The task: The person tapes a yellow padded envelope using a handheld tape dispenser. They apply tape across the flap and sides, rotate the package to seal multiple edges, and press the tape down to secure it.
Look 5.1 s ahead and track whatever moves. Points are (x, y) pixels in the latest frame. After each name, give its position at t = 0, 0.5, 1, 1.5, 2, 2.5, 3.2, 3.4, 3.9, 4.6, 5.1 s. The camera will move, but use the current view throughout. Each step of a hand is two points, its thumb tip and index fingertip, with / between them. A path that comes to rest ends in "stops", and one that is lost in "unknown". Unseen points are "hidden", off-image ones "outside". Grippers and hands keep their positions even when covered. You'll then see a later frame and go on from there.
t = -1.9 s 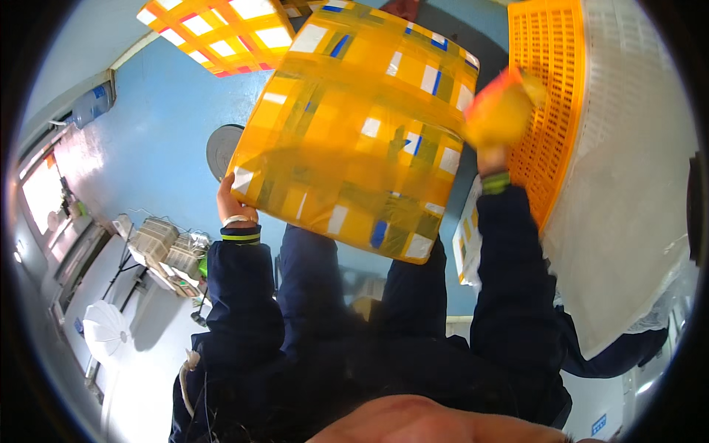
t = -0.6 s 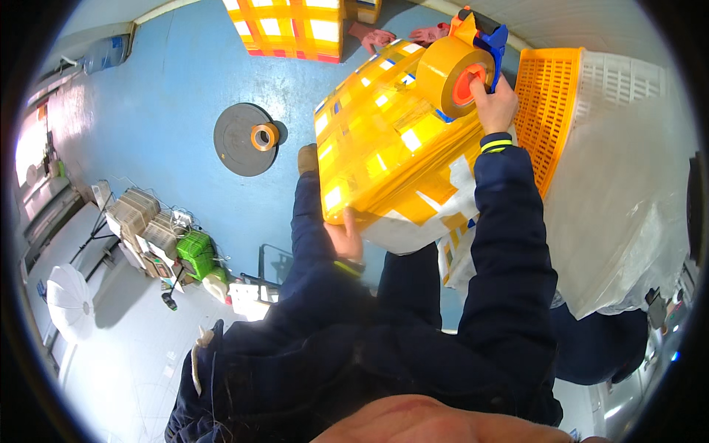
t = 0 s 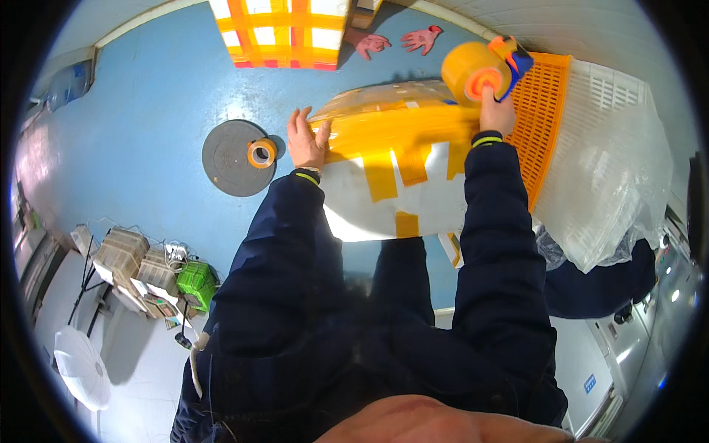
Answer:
foam box wrapped in yellow tape: (393, 161) (417, 167) (417, 168) (452, 185) stops
blue and orange tape dispenser: (487, 71) (512, 117) (491, 162) (452, 222) (452, 246) (457, 248) (479, 242) (449, 274) (441, 267) (439, 287) (431, 288)
left hand: (327, 123)/(308, 109) (387, 113)/(383, 98) (398, 121)/(395, 94) (446, 226)/(458, 193) (476, 231)/(467, 226) (478, 193)/(471, 193) (492, 111)/(485, 107) (480, 112)/(474, 107) (516, 158)/(519, 146) (421, 262)/(416, 261) (492, 121)/(490, 112)
right hand: (484, 85)/(496, 86) (509, 129)/(520, 136) (493, 176)/(508, 175) (468, 249)/(450, 219) (446, 268)/(452, 247) (457, 265)/(455, 254) (484, 253)/(476, 247) (452, 279)/(451, 276) (442, 273)/(439, 278) (440, 289)/(435, 290) (431, 291)/(426, 292)

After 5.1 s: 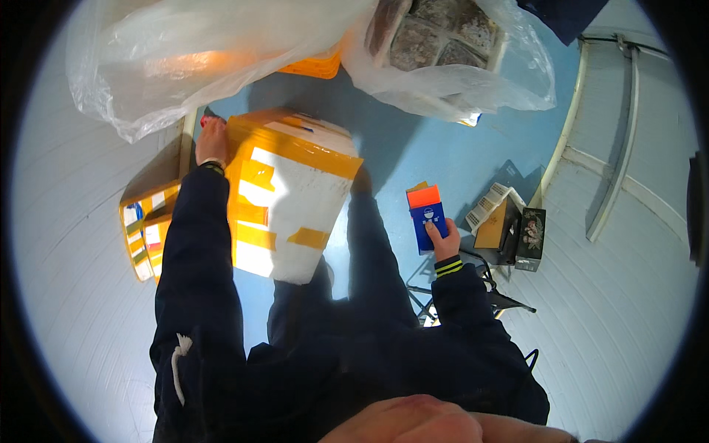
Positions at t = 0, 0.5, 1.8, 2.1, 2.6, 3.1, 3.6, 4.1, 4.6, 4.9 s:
blue and orange tape dispenser: (428, 217) (408, 219) (309, 204) (384, 209) (404, 206) (282, 208) (380, 214) (391, 230) (281, 213) (361, 236)
left hand: (227, 126)/(226, 120) (366, 179)/(369, 169) (215, 145)/(217, 141) (232, 131)/(232, 130) (253, 152)/(249, 142) (229, 172)/(235, 170) (225, 149)/(228, 148) (304, 203)/(308, 196) (215, 170)/(218, 169) (228, 165)/(229, 166)
right hand: (427, 224)/(433, 223) (408, 227)/(416, 225) (308, 211)/(327, 195) (375, 211)/(393, 198) (402, 213)/(416, 209) (285, 215)/(303, 199) (376, 218)/(398, 213) (389, 238)/(404, 232) (278, 220)/(302, 207) (351, 237)/(374, 226)

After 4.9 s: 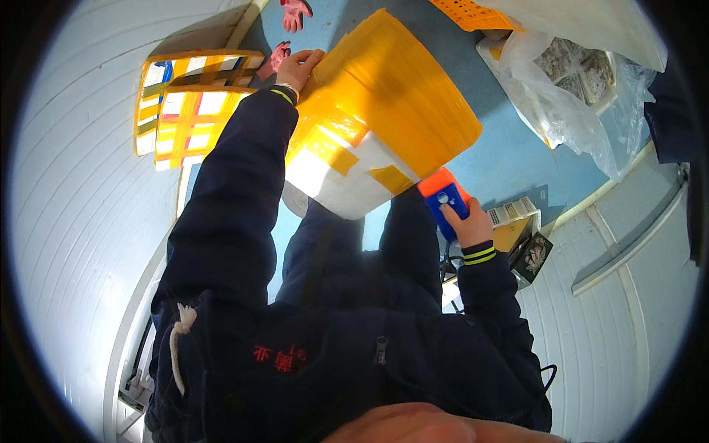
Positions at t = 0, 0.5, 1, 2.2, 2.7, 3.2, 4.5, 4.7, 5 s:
blue and orange tape dispenser: (445, 200) (470, 212) (414, 204) (447, 216) (364, 205) (423, 216) (430, 215) (444, 224) (431, 216)
left hand: (320, 55)/(318, 56) (322, 74)/(315, 56) (384, 170)/(395, 171) (363, 124)/(363, 113) (324, 163)/(328, 163) (291, 75)/(296, 82) (396, 153)/(408, 125) (397, 106)/(411, 78) (413, 133)/(429, 112)
right hand: (439, 199)/(457, 196) (469, 212)/(479, 217) (418, 223)/(430, 202) (447, 225)/(456, 221) (373, 221)/(385, 204) (411, 212)/(431, 207) (434, 223)/(436, 221) (446, 231)/(449, 229) (434, 228)/(436, 224)

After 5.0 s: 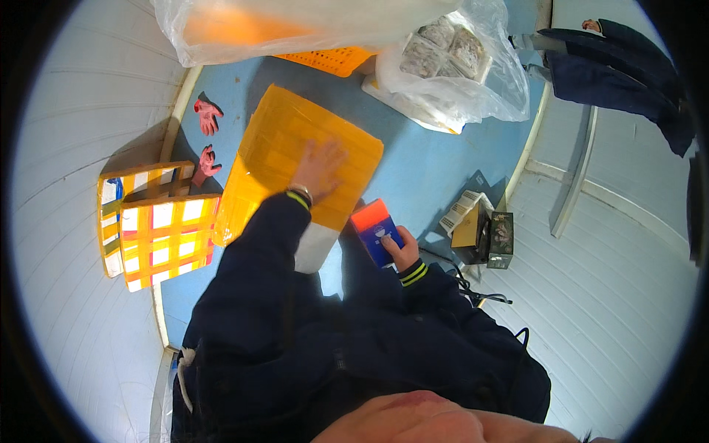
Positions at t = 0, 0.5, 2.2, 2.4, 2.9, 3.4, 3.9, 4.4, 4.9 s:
blue and orange tape dispenser: (377, 231) (327, 251) (373, 234) (366, 237) (319, 262) (295, 248) (353, 258) (341, 278) (298, 267)
left hand: (333, 175)/(338, 153) (295, 233)/(305, 232) (221, 176)/(219, 175) (280, 193)/(279, 184) (292, 246)/(299, 246) (205, 193)/(210, 196) (218, 192)/(213, 187) (317, 262)/(323, 264) (206, 210)/(207, 212)
right hand: (383, 239)/(384, 236) (336, 261)/(339, 244) (373, 234)/(385, 235) (371, 244)/(375, 233) (329, 273)/(330, 249) (293, 252)/(314, 241) (353, 255)/(370, 253) (347, 285)/(350, 273) (298, 273)/(314, 259)

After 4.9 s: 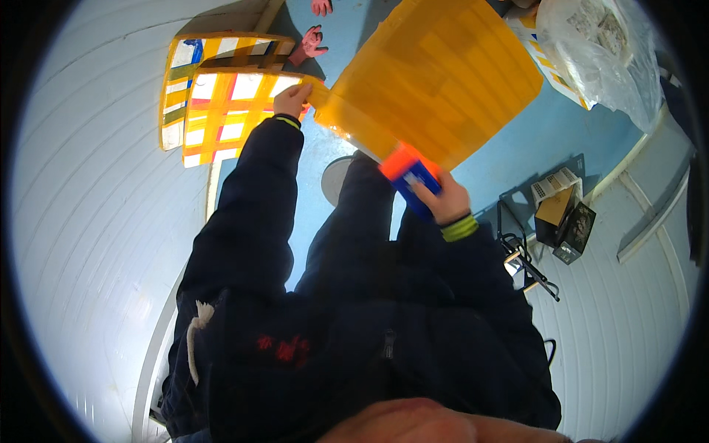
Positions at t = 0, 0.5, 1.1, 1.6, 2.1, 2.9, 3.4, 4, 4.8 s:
foam box wrapped in yellow tape: (430, 86) (430, 86) (430, 86) (430, 86) (430, 86) (446, 79) (424, 84) (421, 89) (440, 74)
blue and orange tape dispenser: (412, 177) (462, 207) (414, 211) (447, 197) (487, 179) (542, 126) (519, 94) outside outside
left hand: (308, 86)/(307, 89) (329, 104)/(317, 86) (315, 118)/(319, 119) (315, 86)/(298, 79) (432, 34)/(432, 3) (422, 3)/outside (311, 95)/(326, 96) (338, 111)/(322, 102) (321, 179)/(306, 183)
right hand: (413, 183)/(431, 174) (462, 206)/(476, 214) (421, 223)/(434, 209) (448, 190)/(462, 201) (492, 180)/(487, 188) (549, 133)/(543, 135) (501, 94)/(524, 102) (513, 3)/(535, 6) outside

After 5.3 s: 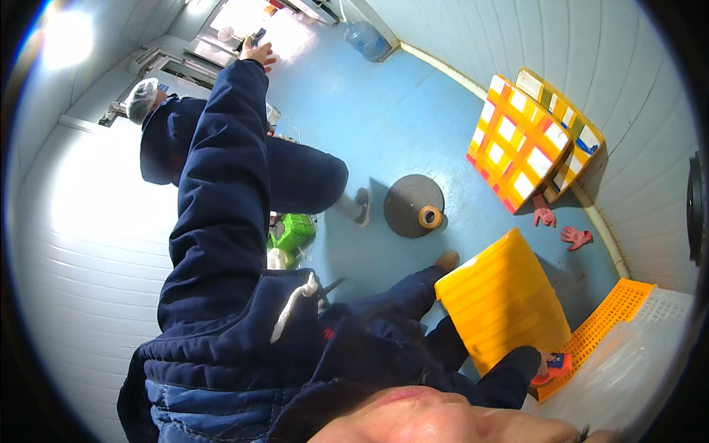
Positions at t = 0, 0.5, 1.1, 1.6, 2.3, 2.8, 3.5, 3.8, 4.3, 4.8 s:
foam box wrapped in yellow tape: (504, 301) (503, 308) (501, 325) (500, 321) (504, 311) (453, 290) (426, 271) (405, 258) (356, 232) (387, 243)
blue and orange tape dispenser: (553, 368) (554, 374) (566, 393) (564, 391) (556, 382) (505, 375) (480, 288) (436, 247) (421, 232) (504, 295)
roll of yellow tape: (430, 217) (430, 217) (427, 220) (486, 215) (502, 220) (502, 220) hidden hidden hidden hidden
left hand: (272, 44)/(252, 39) (364, 144)/(366, 137) (434, 240)/(436, 232) (485, 231)/(490, 229) (519, 242)/(514, 242) (398, 278)/(399, 279) (370, 304)/(373, 303) (369, 297)/(371, 297) (373, 238)/(375, 230) (365, 237)/(369, 231)
right hand: (553, 355)/(544, 363) (552, 366)/(541, 376) (559, 388)/(551, 385) (558, 383)/(551, 381) (549, 376)/(545, 384) (498, 369)/(507, 376) (461, 295)/(482, 299) (420, 261)/(433, 258) (405, 249)/(426, 244) (494, 302)/(493, 303)

